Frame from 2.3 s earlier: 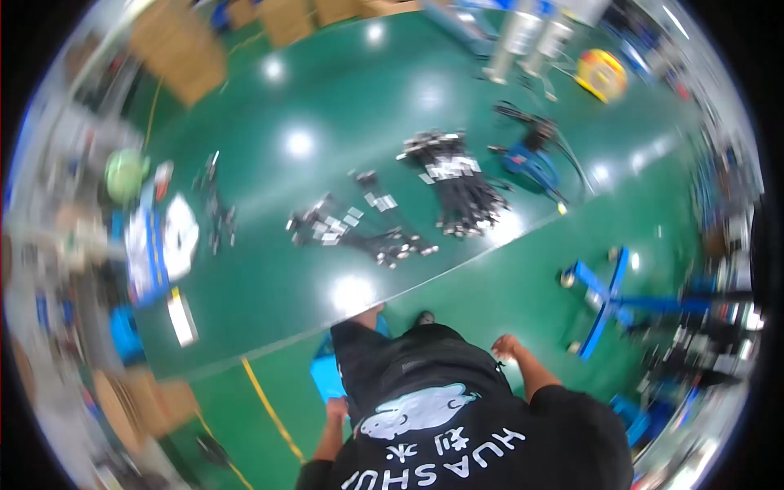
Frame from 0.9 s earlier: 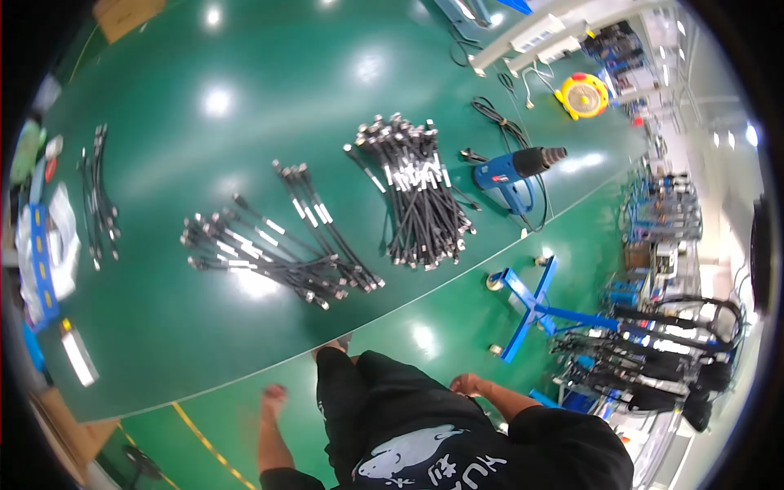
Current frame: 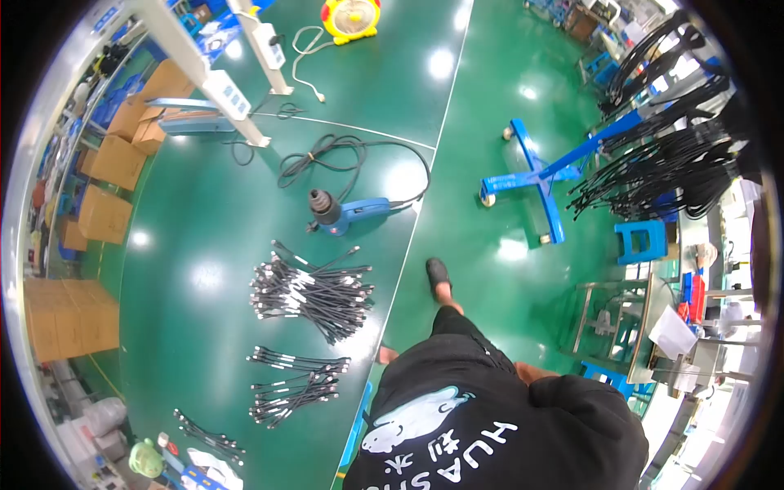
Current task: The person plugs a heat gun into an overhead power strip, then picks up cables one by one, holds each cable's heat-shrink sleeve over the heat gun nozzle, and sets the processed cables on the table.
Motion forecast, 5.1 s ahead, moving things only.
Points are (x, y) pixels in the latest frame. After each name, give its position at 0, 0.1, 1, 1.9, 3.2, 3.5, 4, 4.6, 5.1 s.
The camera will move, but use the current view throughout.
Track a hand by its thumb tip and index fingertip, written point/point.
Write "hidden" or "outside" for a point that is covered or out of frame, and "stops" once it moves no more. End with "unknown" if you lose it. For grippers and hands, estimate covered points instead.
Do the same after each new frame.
black heat gun plug and cord: (311, 228) hidden hidden (306, 223) (242, 121) (242, 119) (240, 118) stops
left hand: (350, 407)/(353, 412) (361, 404)/(364, 410) (400, 363)/(406, 369) (419, 348)/(426, 344) (455, 301)/(457, 297) (448, 290)/(452, 286) (449, 298)/(453, 296) (432, 305)/(437, 304) (442, 305)/(444, 300)
right hand: (490, 378)/(488, 379) (495, 369)/(492, 372) (543, 282)/(539, 283) (351, 183)/(341, 182) (243, 119)/(244, 124) (242, 118)/(244, 122) (239, 121)/(242, 126) stops

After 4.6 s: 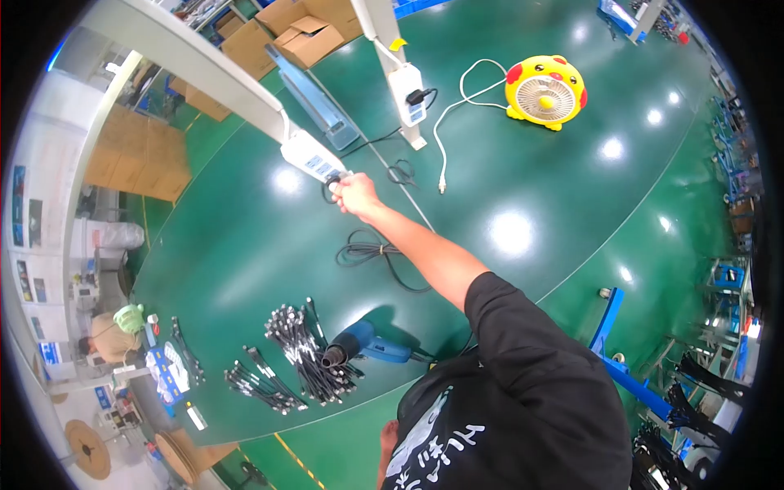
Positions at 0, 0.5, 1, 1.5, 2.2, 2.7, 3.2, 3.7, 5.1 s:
white fan plug and cord: (442, 185) (442, 185) (442, 185) (422, 126) (420, 124) (418, 124) (419, 113) (418, 120) (418, 120)
yellow cartoon desk fan: (545, 93) (545, 93) (545, 93) (545, 93) (545, 93) (545, 93) (545, 93) (545, 93) (513, 98)
left hand: (394, 419)/(399, 419) (401, 424)/(406, 422) (402, 430)/(404, 428) (401, 417)/(403, 421) (407, 419)/(409, 422) (406, 419)/(409, 422) (401, 420)/(406, 421) (406, 402)/(410, 404) (460, 397)/(464, 400)
right hand: (330, 185)/(332, 195) (326, 181)/(328, 191) (446, 185)/(446, 180) (422, 131)/(429, 129) (420, 131)/(426, 131) (417, 130)/(424, 129) (416, 125)/(423, 123) (480, 262)/(481, 262) (510, 64)/(512, 67)

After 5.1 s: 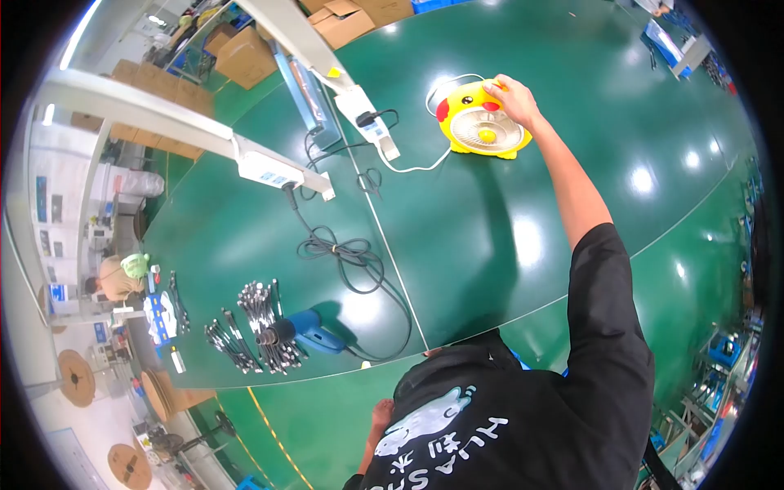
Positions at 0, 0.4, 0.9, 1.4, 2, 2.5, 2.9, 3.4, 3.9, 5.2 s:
yellow cartoon desk fan: (485, 121) (476, 126) (446, 152) stops
black cable with white sleeve: hidden hidden hidden (286, 347) (235, 361) (224, 379) (223, 385) (231, 380) (242, 363) (258, 339)
left hand: (391, 398)/(395, 402) (383, 405)/(388, 404) (326, 402)/(330, 403) (282, 387)/(284, 385) (229, 362)/(224, 355) (218, 379)/(215, 373) (218, 383)/(215, 377) (225, 379)/(224, 372) (229, 359)/(232, 353) (241, 332)/(245, 330)
right hand: (485, 84)/(491, 87) (486, 84)/(490, 64) (330, 371)/(336, 370) (272, 336)/(282, 339) (244, 365)/(249, 367) (233, 387)/(240, 385) (230, 395)/(237, 393) (239, 390)/(246, 388) (251, 374)/(260, 373) (270, 349)/(280, 348)

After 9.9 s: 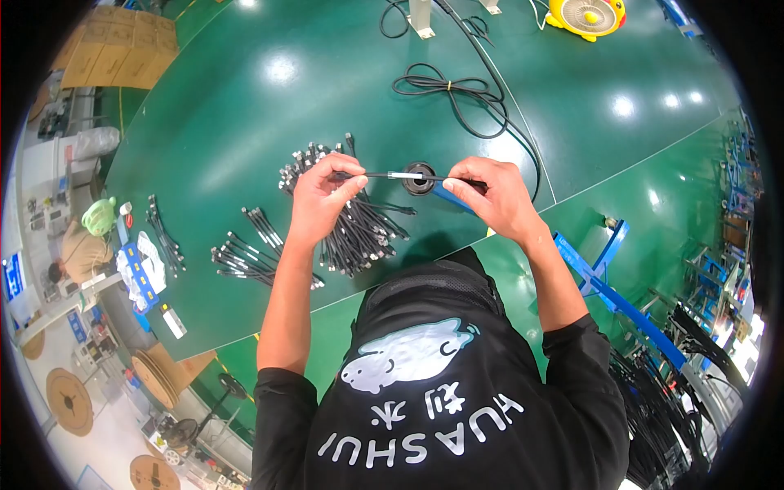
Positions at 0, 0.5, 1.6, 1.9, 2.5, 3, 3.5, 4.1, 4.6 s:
black cable with white sleeve: (405, 175) (407, 176) (432, 179) stops
left hand: (364, 182)/(359, 174) (363, 183)/(359, 175) (387, 174)/(384, 174) (386, 173)/(384, 174) (388, 180)/(385, 172) (387, 182)/(384, 172) (387, 182)/(384, 174) (383, 180)/(381, 171) (382, 169)/(380, 175)
right hand: (450, 185)/(458, 183) (451, 186)/(459, 181) (475, 186)/(480, 187) (474, 185)/(479, 187) (476, 189)/(481, 188) (475, 192)/(481, 185) (476, 190)/(482, 182) (473, 189)/(476, 185) (473, 185)/(478, 190)

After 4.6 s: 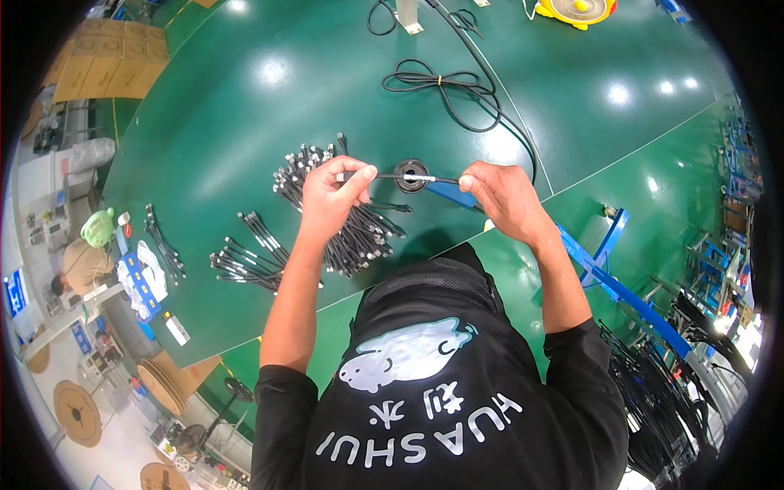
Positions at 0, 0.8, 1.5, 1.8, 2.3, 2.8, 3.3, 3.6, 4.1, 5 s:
black cable with white sleeve: (420, 178) (419, 176) (404, 176) (424, 180) (416, 197) (376, 238) (379, 241) (401, 194) (571, 87) (595, 96)
left hand: (372, 169)/(370, 175) (370, 168)/(369, 172) (355, 172)/(355, 172) (376, 181)/(372, 174) (368, 199)/(364, 190) (357, 233)/(342, 231) (326, 235)/(329, 224) (338, 170)/(345, 170) (305, 172)/(320, 170) (306, 253)/(298, 252)
right hand: (465, 181)/(471, 185) (464, 179)/(470, 184) (450, 178)/(456, 179) (469, 191)/(474, 187) (461, 210)/(469, 203) (423, 249)/(433, 241) (431, 249)/(439, 240) (450, 210)/(459, 206) (573, 115)/(571, 119) (498, 222)/(501, 225)

